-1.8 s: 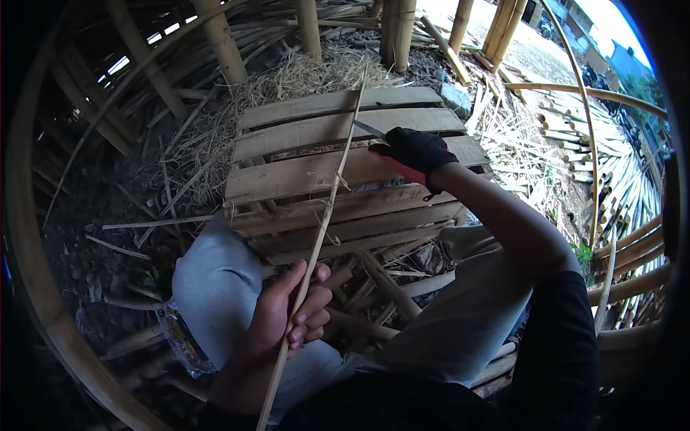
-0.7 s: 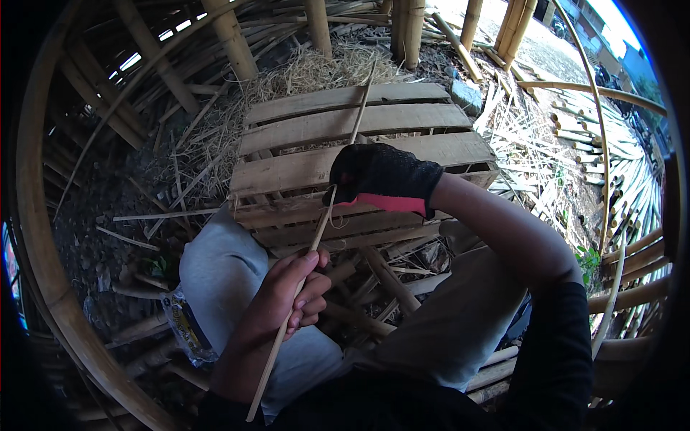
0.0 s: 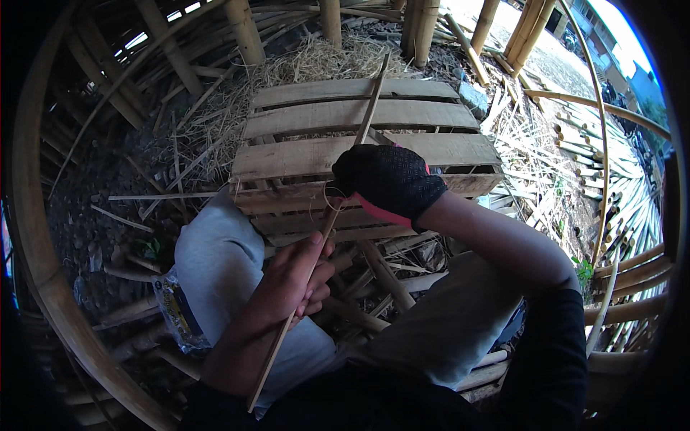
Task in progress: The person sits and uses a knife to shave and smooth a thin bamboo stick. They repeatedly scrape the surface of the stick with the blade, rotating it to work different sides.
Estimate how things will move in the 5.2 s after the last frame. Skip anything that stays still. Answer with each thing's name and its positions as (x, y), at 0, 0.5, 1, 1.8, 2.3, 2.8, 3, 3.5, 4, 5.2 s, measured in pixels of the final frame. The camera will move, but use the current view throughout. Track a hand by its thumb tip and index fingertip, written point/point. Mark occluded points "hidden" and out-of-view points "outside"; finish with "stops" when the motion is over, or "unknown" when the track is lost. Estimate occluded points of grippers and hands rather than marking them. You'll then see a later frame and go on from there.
thin bamboo stick: (332, 215) (333, 214) (323, 215) (332, 218) (327, 277) (305, 206) (258, 196) (304, 196) (315, 199) (311, 205)
left hand: (316, 233)/(331, 256) (316, 233)/(327, 259) (303, 229)/(315, 255) (318, 228)/(329, 258) (329, 263)/(340, 277) (270, 276)/(266, 289) (252, 243)/(252, 265) (287, 254)/(287, 272) (306, 252)/(307, 272) (281, 224)/(307, 254)
right hand: (342, 189)/(348, 183) (343, 186)/(335, 168) (339, 188)/(329, 179) (348, 149)/(330, 130) (342, 247)/(306, 242) (392, 199)/(420, 196) (401, 149)/(412, 150) (465, 60)/(373, 97) (344, 190)/(341, 164) (401, 127)/(408, 142)

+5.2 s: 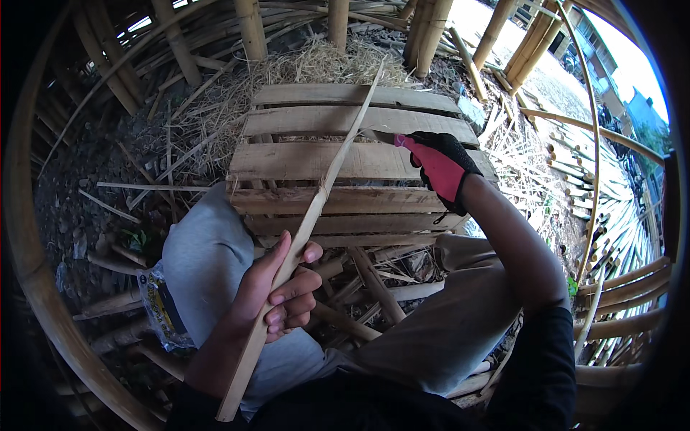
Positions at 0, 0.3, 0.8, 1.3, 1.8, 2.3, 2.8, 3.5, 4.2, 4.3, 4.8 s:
thin bamboo stick: (315, 211) (319, 211) (325, 217) (321, 218) (323, 224) (316, 221) (320, 224) (327, 225) (321, 219) (320, 219) (323, 225)
pink-handled knife: (397, 140) (359, 153) (337, 179) (335, 189) (336, 199) (329, 189) (334, 194) (345, 181) (338, 165) (334, 165) (332, 170)
left hand: (282, 229)/(308, 262) (293, 235)/(310, 265) (304, 235)/(319, 270) (303, 236)/(317, 267) (306, 245)/(316, 276) (304, 240)/(314, 266) (306, 238)/(322, 271) (314, 236)/(328, 265) (307, 235)/(319, 264) (307, 236)/(319, 265) (308, 238)/(321, 273)
right hand: (406, 138)/(411, 153) (380, 153)/(376, 167) (347, 185)/(347, 205) (344, 196)/(353, 223) (344, 192)/(349, 235) (356, 196)/(354, 182) (352, 210)/(351, 208) (364, 200)/(355, 194) (330, 196)/(327, 189) (328, 191)/(327, 191) (330, 206)/(327, 195)

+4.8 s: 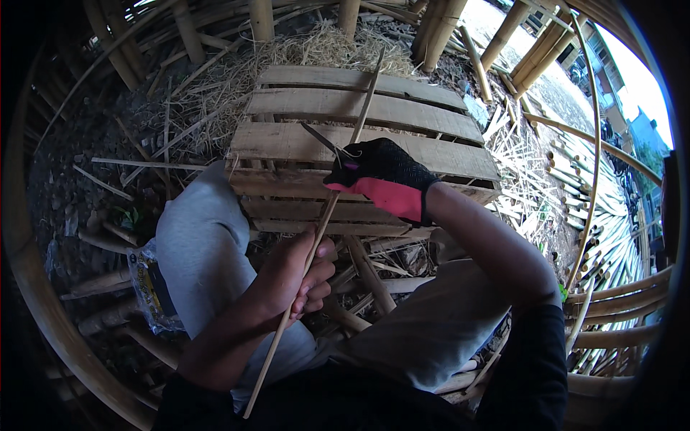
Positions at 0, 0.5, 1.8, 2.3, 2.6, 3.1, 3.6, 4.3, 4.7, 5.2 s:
thin bamboo stick: (329, 209) (323, 209) (312, 195) (334, 201) (353, 220) (352, 221) (342, 216) (342, 215) (337, 216) (327, 215)
pink-handled knife: (340, 154) (370, 153) (452, 115) (413, 119) (432, 122) (439, 127) (434, 134) (435, 133) (406, 140) (404, 138)
left hand: (312, 222)/(323, 259) (304, 223)/(314, 254) (289, 220)/(299, 252) (297, 228)/(302, 260) (306, 242)/(307, 278) (303, 247)/(306, 282) (287, 243)/(286, 281) (292, 244)/(290, 281) (291, 245)/(289, 276) (280, 242)/(279, 276)
right hand: (336, 190)/(333, 179) (344, 194)/(340, 191) (441, 123)/(436, 141) (420, 117)/(417, 130) (431, 116)/(435, 128) (443, 134)/(440, 141) (440, 151)/(441, 165) (438, 142)/(440, 154) (419, 157)/(423, 174) (419, 151)/(424, 167)

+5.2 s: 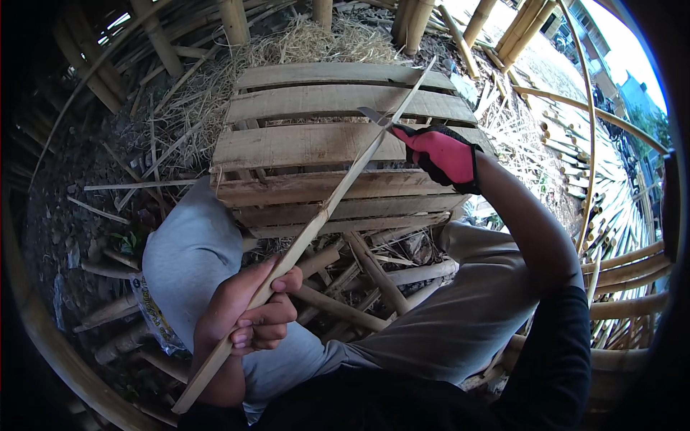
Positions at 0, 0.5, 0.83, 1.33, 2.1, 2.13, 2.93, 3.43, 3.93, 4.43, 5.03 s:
pink-handled knife: (392, 128) (386, 126) (355, 161) (392, 126) (389, 123) (412, 116) (336, 183) (340, 191) (338, 192) (344, 195) (390, 127)
left hand: (273, 256)/(275, 292) (281, 254)/(285, 287) (280, 252)/(281, 285) (275, 255)/(275, 277) (277, 253)/(280, 276) (279, 252)/(283, 274) (288, 248)/(296, 270) stops
right hand: (409, 140)/(416, 156) (399, 138)/(405, 158) (377, 158)/(387, 188) (383, 160)/(379, 182) (373, 162)/(369, 189) (365, 174)/(363, 203) (361, 169)/(365, 203) (356, 172)/(367, 212) (363, 174)/(363, 201) (354, 166)/(360, 209) (365, 162)/(369, 201)

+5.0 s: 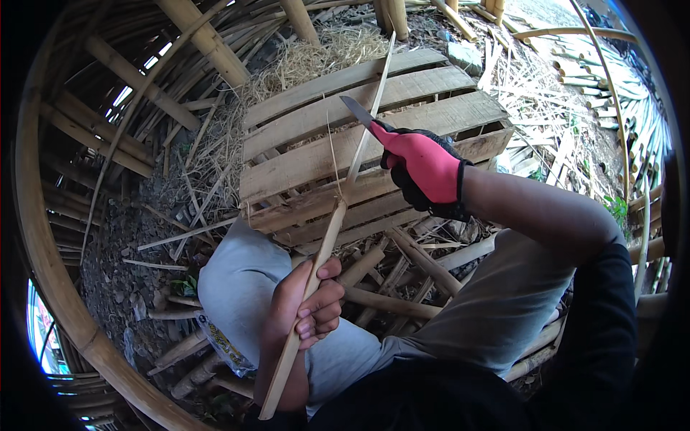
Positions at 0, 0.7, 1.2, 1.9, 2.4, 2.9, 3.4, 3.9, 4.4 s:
pink-handled knife: (372, 124) (339, 168) (341, 206) (346, 205) (346, 212) (354, 187) (348, 209) (350, 229) (343, 218)
left hand: (314, 260)/(322, 276) (314, 257)/(321, 274) (309, 258)/(315, 275) (316, 262)/(324, 280) (316, 264)/(325, 283) (318, 264)/(329, 285) (318, 263)/(333, 289) (318, 265)/(329, 286) (307, 266)/(310, 281)
right hand: (359, 163)/(375, 197) (366, 191)/(368, 190) (349, 209)/(359, 195) (376, 195)/(361, 187) (372, 211)/(361, 195) (374, 207)/(352, 197) (365, 213)/(371, 196) (360, 224)/(375, 203) (353, 225)/(357, 205)

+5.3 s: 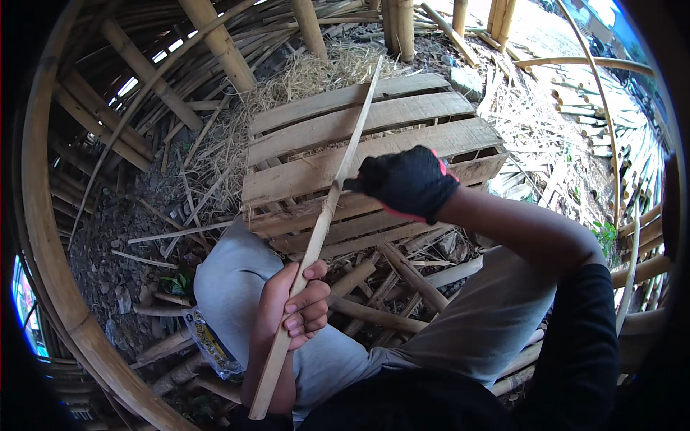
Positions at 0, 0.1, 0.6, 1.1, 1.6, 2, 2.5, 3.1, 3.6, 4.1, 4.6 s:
thin bamboo stick: (329, 208) (331, 214) (329, 221) (331, 218) (326, 222) (325, 219) (324, 213) (329, 219) (320, 217) (339, 221) (334, 221)
pink-handled knife: (350, 181) (337, 211) (342, 210) (351, 183) (341, 210) (342, 198) (350, 179) (345, 200) (336, 196) (370, 138) (354, 178)
left hand: (304, 261)/(309, 276) (307, 263)/(312, 279) (310, 264)/(317, 278) (311, 266)/(316, 281) (309, 264)/(313, 279) (310, 255)/(312, 269) (305, 237)/(312, 260) (312, 253)/(319, 273) (305, 256)/(310, 274) (319, 260)/(327, 285) (317, 259)/(329, 287)
right hand: (362, 181)/(362, 174) (351, 208)/(349, 195) (356, 208)/(352, 198) (355, 204)/(350, 191) (348, 223)/(358, 207) (346, 210)/(356, 191) (356, 189)/(365, 174) (350, 210)/(349, 201) (355, 196)/(340, 190) (371, 160)/(376, 153) (369, 180)/(370, 169)

